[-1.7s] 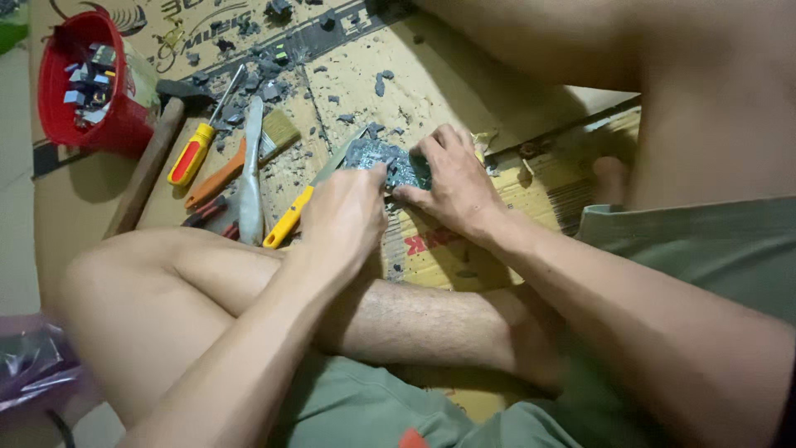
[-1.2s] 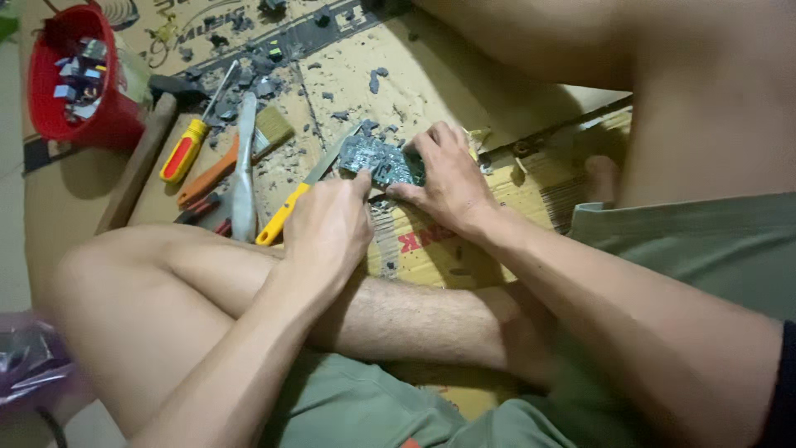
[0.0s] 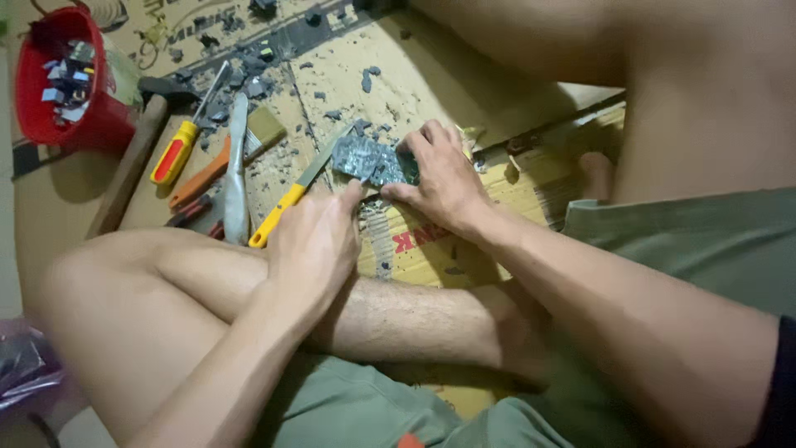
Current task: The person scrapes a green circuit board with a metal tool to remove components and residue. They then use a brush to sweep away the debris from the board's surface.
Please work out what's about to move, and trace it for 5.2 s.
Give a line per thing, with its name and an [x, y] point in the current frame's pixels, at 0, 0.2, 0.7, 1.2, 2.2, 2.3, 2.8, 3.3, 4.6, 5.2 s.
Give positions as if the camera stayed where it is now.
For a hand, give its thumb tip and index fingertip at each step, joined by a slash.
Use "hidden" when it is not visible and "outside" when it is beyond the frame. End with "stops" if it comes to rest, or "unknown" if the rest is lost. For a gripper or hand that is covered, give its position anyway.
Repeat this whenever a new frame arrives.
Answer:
wooden-handled metal scraper: [364, 182] [370, 178] [375, 165] [371, 177] [380, 158] [375, 161] [384, 167] [383, 163] [400, 163] [399, 169]
left hand: [341, 204]/[360, 195] [348, 207]/[367, 186] [353, 192]/[362, 179] [342, 216]/[361, 188] [366, 192]/[376, 167] [362, 175]/[358, 188] [370, 196]/[378, 188] [383, 190]/[376, 193] [397, 193]/[400, 198] [403, 183]/[398, 176]
right hand: [384, 195]/[403, 158] [384, 193]/[403, 153] [383, 195]/[403, 153] [389, 196]/[405, 153] [387, 193]/[405, 154] [387, 192]/[404, 153] [389, 192]/[404, 153] [389, 189]/[407, 151] [396, 186]/[409, 154] [403, 186]/[411, 157]

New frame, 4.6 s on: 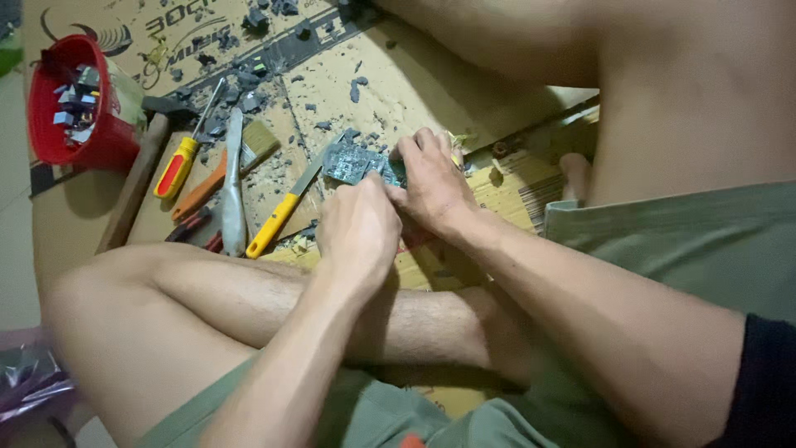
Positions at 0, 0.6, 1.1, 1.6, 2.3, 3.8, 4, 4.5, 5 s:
left hand: [378, 201]/[384, 205] [384, 191]/[383, 183] [387, 198]/[385, 186] [364, 203]/[371, 194] [373, 211]/[371, 208] [368, 212]/[367, 198] [366, 206]/[362, 194] [356, 196]/[357, 182] [366, 206]/[362, 192]

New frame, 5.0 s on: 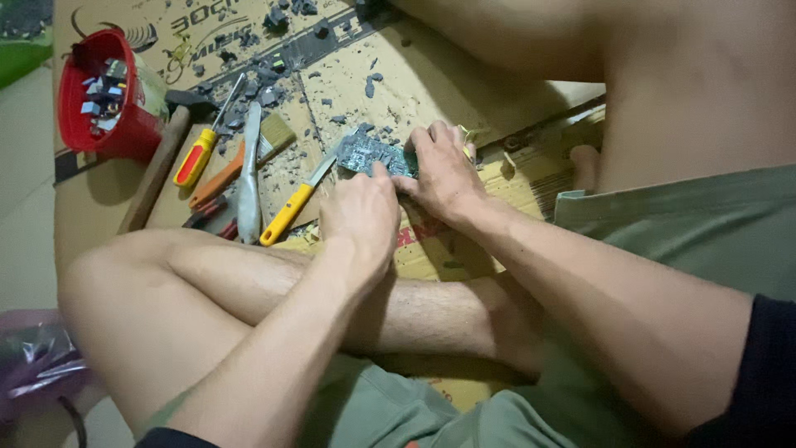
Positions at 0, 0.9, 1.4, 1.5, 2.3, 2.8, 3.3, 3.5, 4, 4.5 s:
green circuit board: [377, 156] [376, 158] [386, 168] [385, 172] [392, 188] [399, 181] [396, 177] [395, 179] [398, 189] [403, 191]
wooden-handled metal scraper: [386, 165] [412, 173] [358, 191] [342, 196] hidden hidden [364, 152] [356, 168] [367, 189] [319, 198]
left hand: [378, 195]/[374, 183] [392, 184]/[412, 211] [366, 196]/[368, 179] [363, 197]/[365, 185] [350, 197]/[365, 182] [371, 201]/[373, 167] [358, 188]/[368, 155] [355, 181]/[364, 163] [367, 202]/[378, 197] [332, 203]/[317, 228]
right hand: [393, 182]/[411, 153] [394, 183]/[411, 154] [400, 191]/[412, 163] [381, 177]/[399, 186] [380, 185]/[380, 205] [402, 175]/[405, 194] [391, 176]/[398, 199] [393, 169]/[391, 191] [426, 169]/[409, 199] [430, 160]/[408, 202]

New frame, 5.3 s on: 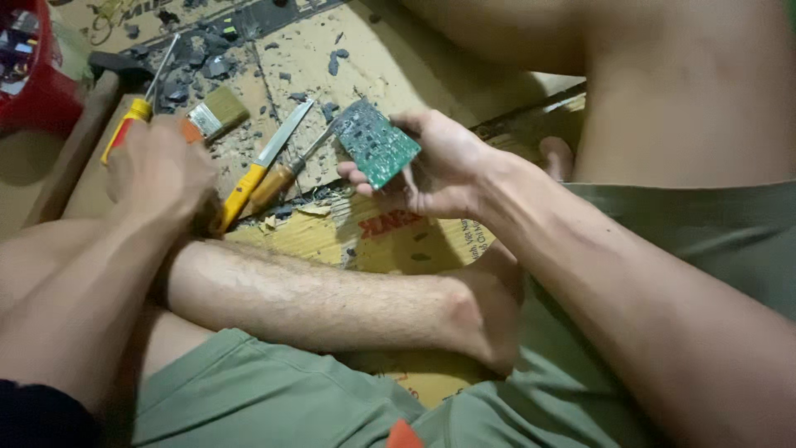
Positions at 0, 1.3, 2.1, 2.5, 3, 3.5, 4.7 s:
green circuit board: [374, 144] [388, 150] [388, 154] [388, 159] [378, 149] [383, 162] [377, 162]
orange-handled paintbrush: [195, 128] [186, 105] [282, 150] [304, 134] [309, 95] [301, 139] [161, 130]
left hand: [190, 144]/[170, 147] [201, 99]/[179, 112] [266, 173]/[271, 153] [286, 158]/[283, 126] [262, 117]/[250, 100] [258, 119]/[260, 132] [287, 195]/[277, 184]
right hand: [394, 118]/[351, 150] [401, 127]/[351, 150] [394, 127]/[365, 156] [387, 123]/[369, 144] [381, 107]/[349, 124] [390, 106]/[351, 144] [385, 144]/[383, 140]

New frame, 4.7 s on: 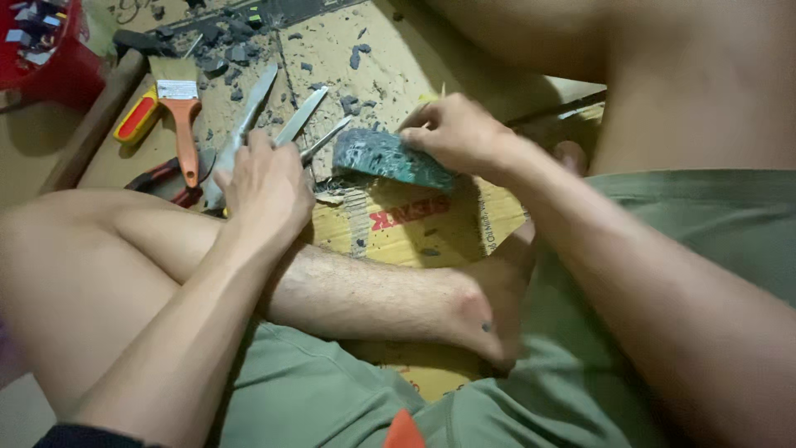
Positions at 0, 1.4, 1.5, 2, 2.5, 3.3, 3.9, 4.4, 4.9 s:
green circuit board: [391, 158] [373, 153] [373, 153] [374, 151] [370, 147] stops
wooden-handled metal scraper: [313, 148] [362, 162] [361, 164] [367, 160] [368, 155] [338, 139] [370, 152] [372, 146] [373, 141]
left hand: [300, 185]/[290, 173] [343, 192]/[356, 175] [341, 194]/[352, 177] [344, 188]/[356, 174] [365, 202]/[366, 176] [306, 161]/[311, 145] [359, 193]/[368, 175] [355, 183]/[367, 169] [366, 173]/[369, 157]
right hand: [401, 141]/[398, 137] [380, 176]/[394, 145] [381, 180]/[392, 147] [382, 177]/[392, 142] [381, 179]/[395, 141] [384, 174]/[396, 136] [382, 173]/[399, 138] stops

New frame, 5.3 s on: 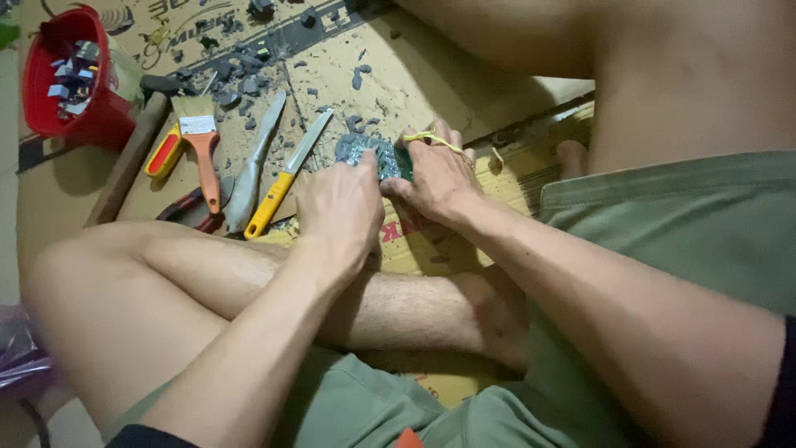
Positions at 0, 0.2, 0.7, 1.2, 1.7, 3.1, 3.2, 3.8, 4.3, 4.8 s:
left hand: [370, 186]/[365, 166] [372, 185]/[369, 161] [359, 166]/[360, 159] [376, 183]/[368, 194] [383, 187]/[376, 182] [381, 191]/[371, 172] [359, 192]/[362, 171] [367, 187]/[371, 167] [367, 184]/[373, 177] [350, 174]/[356, 159]

